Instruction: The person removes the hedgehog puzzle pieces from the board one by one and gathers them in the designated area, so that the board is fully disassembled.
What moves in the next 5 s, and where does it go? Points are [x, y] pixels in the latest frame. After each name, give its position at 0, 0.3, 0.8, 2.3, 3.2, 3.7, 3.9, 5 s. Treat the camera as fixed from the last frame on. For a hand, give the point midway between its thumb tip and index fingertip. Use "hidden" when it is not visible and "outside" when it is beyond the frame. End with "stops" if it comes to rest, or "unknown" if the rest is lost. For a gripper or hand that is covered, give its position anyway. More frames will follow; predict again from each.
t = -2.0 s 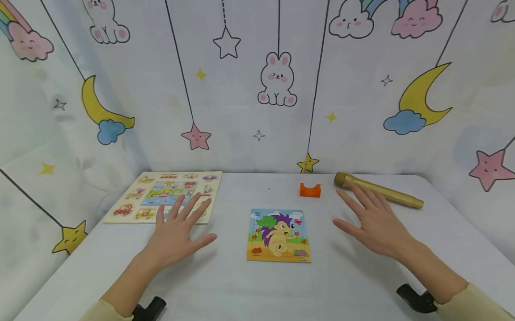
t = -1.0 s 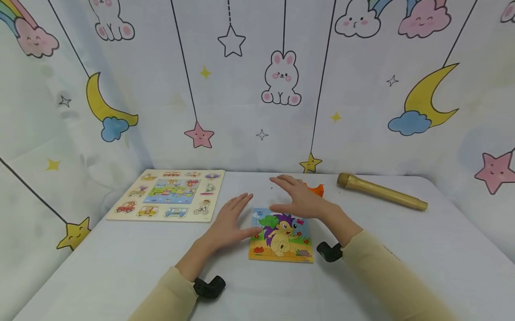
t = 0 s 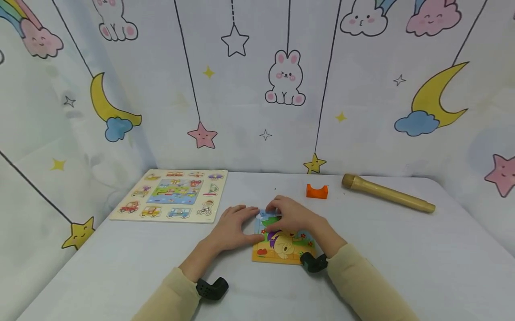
sky and leaf corner puzzle piece: [266, 219] [267, 219] [269, 216] [325, 220] stops
right hand: [266, 222] [267, 223] [266, 220] [322, 212] [320, 213] [300, 206] [292, 209] [281, 221]

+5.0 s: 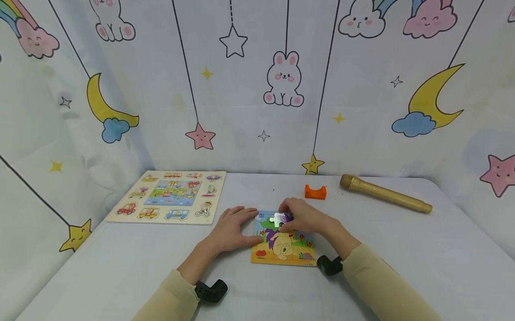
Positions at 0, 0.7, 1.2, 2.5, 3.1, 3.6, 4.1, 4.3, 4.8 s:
leaf and purple spikes puzzle piece: [281, 219] [282, 216] [297, 210] [341, 220] stops
right hand: [280, 222] [280, 214] [299, 205] [343, 216] [342, 218] [341, 218] [329, 207] [315, 210] [297, 223]

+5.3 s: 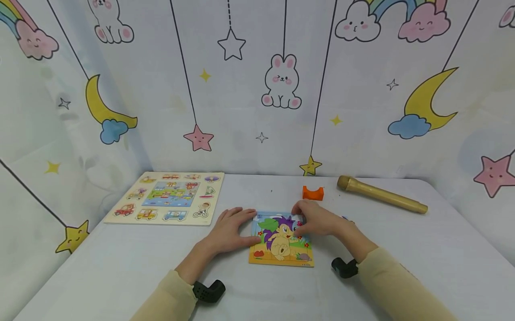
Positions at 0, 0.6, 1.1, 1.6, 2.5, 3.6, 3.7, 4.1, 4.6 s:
butterfly corner puzzle piece: [297, 222] [297, 220] [311, 213] [350, 215] [364, 223] stops
right hand: [294, 225] [295, 217] [310, 209] [348, 209] [361, 219] [299, 210] [290, 213] [271, 228] [269, 235]

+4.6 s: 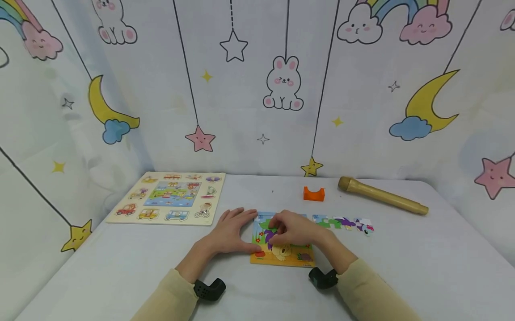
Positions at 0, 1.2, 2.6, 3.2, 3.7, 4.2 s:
red flower and spikes puzzle piece: [265, 237] [265, 235] [325, 235] [326, 239] stops
right hand: [271, 236] [269, 229] [329, 229] [329, 232] stops

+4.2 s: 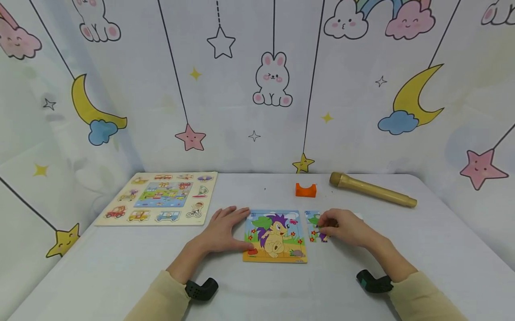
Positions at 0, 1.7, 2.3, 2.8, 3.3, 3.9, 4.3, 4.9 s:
hedgehog body puzzle piece: hidden [274, 235] [274, 233] [275, 232] [276, 229] [296, 226] [324, 230] [343, 239]
right hand: [321, 230] [274, 230] [274, 229] [273, 224] [274, 219] [297, 212] [322, 215] [339, 225]

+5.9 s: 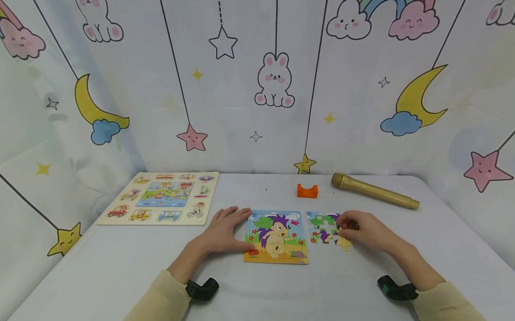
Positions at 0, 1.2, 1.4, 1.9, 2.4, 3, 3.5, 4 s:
right hand: [340, 231] [303, 217] [294, 219] [287, 232] [287, 237] [286, 234] [287, 231] [290, 226]

